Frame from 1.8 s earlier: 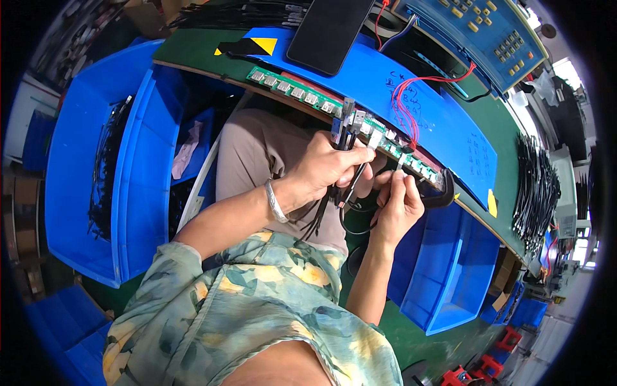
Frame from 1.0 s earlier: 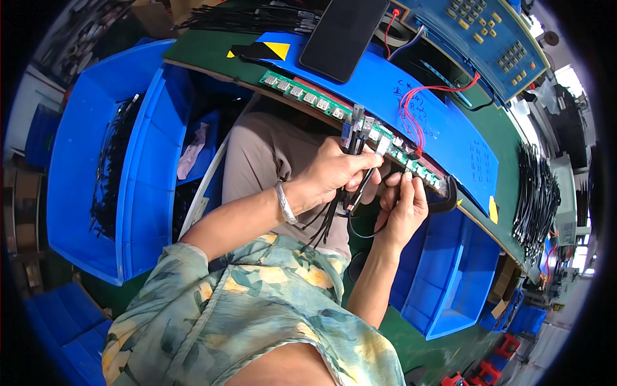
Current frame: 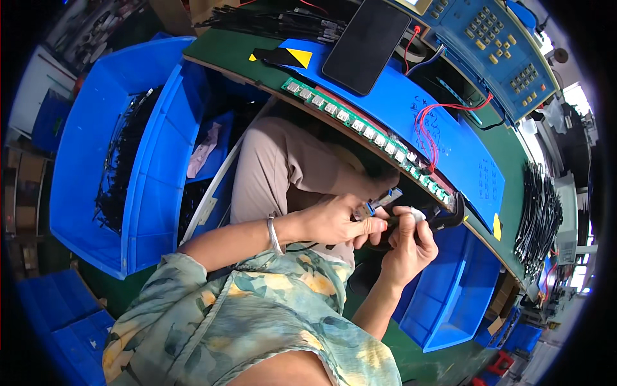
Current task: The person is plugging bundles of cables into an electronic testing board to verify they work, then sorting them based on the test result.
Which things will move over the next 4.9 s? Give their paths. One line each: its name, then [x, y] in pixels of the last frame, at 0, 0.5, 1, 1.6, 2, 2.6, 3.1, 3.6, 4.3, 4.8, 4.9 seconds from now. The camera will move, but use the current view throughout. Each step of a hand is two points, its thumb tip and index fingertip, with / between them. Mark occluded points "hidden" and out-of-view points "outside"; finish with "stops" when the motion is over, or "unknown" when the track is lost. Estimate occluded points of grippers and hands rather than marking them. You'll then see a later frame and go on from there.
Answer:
bunch of black USB cables: [359, 217] [345, 192] [333, 220] [333, 201] [357, 189] [362, 191] [366, 188] stops
left hand: [381, 228]/[374, 234] [376, 196]/[378, 201] [363, 213]/[373, 223] [365, 194]/[365, 208] [393, 179]/[390, 192] [393, 173]/[394, 185] [396, 167]/[398, 180] stops
right hand: [407, 214]/[402, 214] [401, 222]/[393, 226] [406, 239]/[393, 242] [443, 240]/[432, 244] [412, 213]/[400, 218] [411, 198]/[401, 208] [412, 196]/[403, 206] [418, 192]/[409, 202] [419, 191]/[412, 199] [417, 189]/[405, 195] [418, 189]/[406, 195]

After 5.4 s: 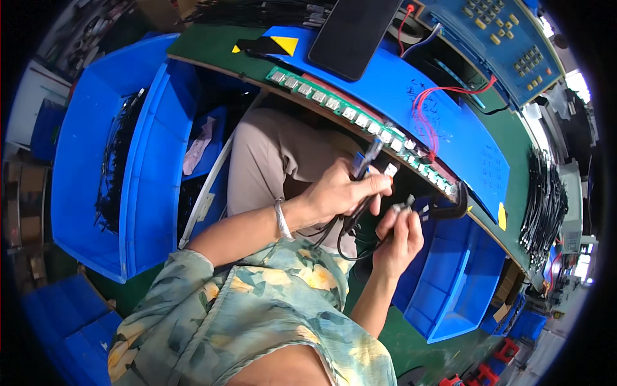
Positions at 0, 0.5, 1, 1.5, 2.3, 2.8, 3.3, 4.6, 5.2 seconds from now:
bunch of black USB cables: [353, 193] [354, 204] [324, 187] [336, 203] [350, 181] [354, 178] [358, 175] [339, 187] [338, 198]
bundle of black cables: hidden hidden [409, 204] [389, 249] [412, 235] [399, 224] [396, 221] [400, 256] [408, 221]
left hand: [387, 176]/[387, 191] [378, 217]/[388, 197] [359, 187]/[368, 185] [371, 190]/[380, 207] [383, 175]/[383, 188] [387, 166]/[384, 179] [392, 159]/[391, 173] [374, 170]/[377, 182] [373, 190]/[376, 203]
right hand: [409, 212]/[402, 224] [384, 217]/[388, 217] [401, 203]/[406, 197] [395, 236]/[385, 246] [428, 215]/[415, 225] [413, 197]/[404, 207] [414, 192]/[404, 202] [421, 234]/[418, 245] [421, 208]/[426, 204]

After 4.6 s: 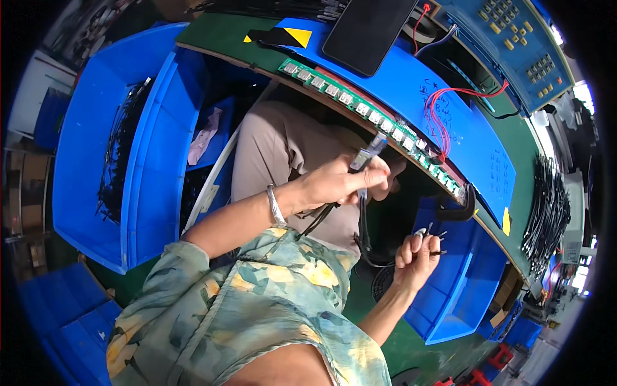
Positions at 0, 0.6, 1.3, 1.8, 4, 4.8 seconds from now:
bunch of black USB cables: [347, 183] [346, 195] [348, 190] [347, 187] [352, 178] [363, 199]
bundle of black cables: [405, 256] [414, 221] [381, 248] [432, 259] [395, 246] [423, 234]
left hand: [383, 168]/[385, 180] [382, 188]/[383, 201] [383, 172]/[391, 188] [380, 183]/[383, 194] [386, 166]/[384, 184] [385, 204]/[398, 203]
right hand: [426, 234]/[423, 246] [429, 208]/[434, 205] [383, 233]/[374, 248] [464, 246]/[451, 246] [404, 224]/[399, 239] [420, 221]/[421, 226]

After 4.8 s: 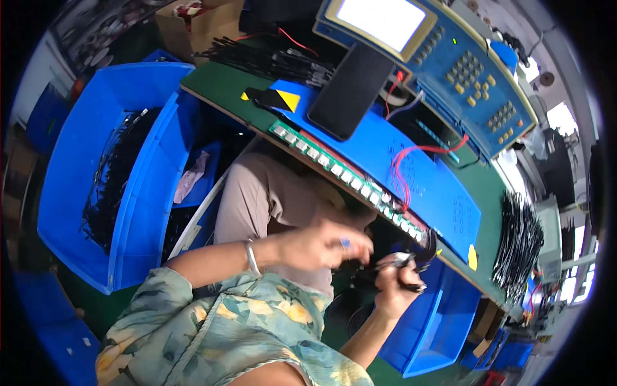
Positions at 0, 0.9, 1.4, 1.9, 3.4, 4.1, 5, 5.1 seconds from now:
bunch of black USB cables: [337, 246] [294, 267] [322, 248] [333, 239] [335, 238] [337, 249] [315, 226] [320, 234]
bundle of black cables: [390, 275] [394, 307] [385, 259] [384, 252] [385, 258] [381, 285] [380, 288] [362, 291]
left hand: [356, 250]/[368, 249] [320, 257]/[321, 264] [352, 231]/[351, 239] [364, 219]/[364, 226] [365, 218]/[364, 225] [354, 261]/[377, 232] [340, 214]/[351, 213] [339, 210]/[355, 213]
right hand: [388, 264]/[389, 268] [424, 286]/[411, 285] [391, 235]/[384, 246] [394, 231]/[386, 241] [389, 239]/[384, 247] [382, 269]/[382, 274] [386, 275]/[375, 285] [369, 282]/[361, 297]

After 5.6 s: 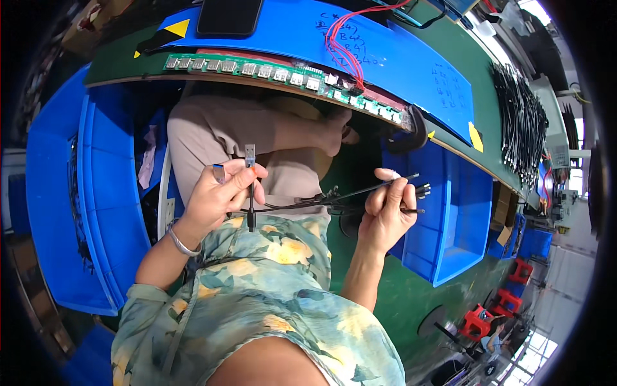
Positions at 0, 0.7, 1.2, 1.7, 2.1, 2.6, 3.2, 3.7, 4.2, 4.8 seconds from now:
bunch of black USB cables: [249, 193] [299, 161] [304, 157] [307, 156] [305, 157] [248, 158] [259, 206] [307, 196] [306, 189] [311, 197]
bundle of black cables: [362, 203] [347, 172] [345, 161] [345, 158] [344, 156] [331, 197] [335, 197] [329, 179] [330, 168] [334, 175]
left hand: [250, 168]/[264, 175] [311, 116]/[319, 138] [315, 101]/[325, 118] [316, 102]/[326, 118] [316, 102]/[326, 118] [267, 134]/[266, 115] [277, 207]/[281, 160] [325, 210]/[313, 211] [321, 195]/[317, 198] [326, 211]/[317, 213]
right hand: [406, 181]/[391, 193] [367, 140]/[353, 155] [358, 130]/[350, 143] [357, 124]/[347, 142] [360, 119]/[350, 135] [342, 164]/[335, 178] [345, 170]/[337, 182] [348, 149]/[334, 153] [342, 175]/[350, 172] [358, 170]/[367, 170]

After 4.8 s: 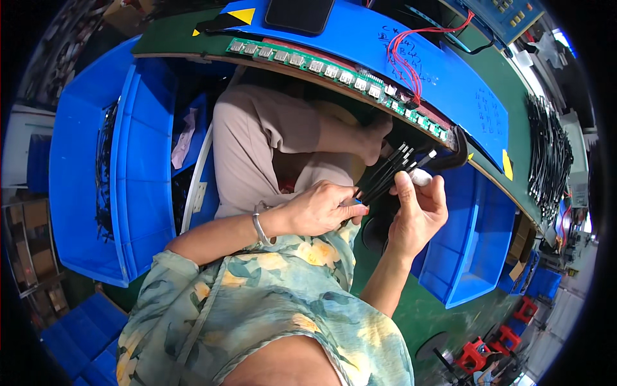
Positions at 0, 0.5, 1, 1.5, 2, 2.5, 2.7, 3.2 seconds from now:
bunch of black USB cables: [352, 198] [324, 169] [325, 169] [320, 212] [309, 185] [327, 208] [331, 227] [344, 217]
bundle of black cables: [378, 179] [403, 209] [365, 222] [395, 233] [388, 219] [390, 210] [391, 194] [400, 166]
left hand: [365, 213]/[354, 214] [347, 146]/[359, 159] [339, 124]/[374, 158] [301, 161]/[321, 178] [285, 143]/[291, 137] [309, 148]/[318, 162] [323, 147]/[331, 162] [342, 136]/[350, 152]
right hand: [402, 177]/[409, 178] [465, 191]/[448, 186] [362, 205]/[353, 216] [434, 217]/[424, 217] [411, 191]/[398, 204] [453, 191]/[444, 192] [425, 168]/[413, 171] [395, 129]/[396, 141]

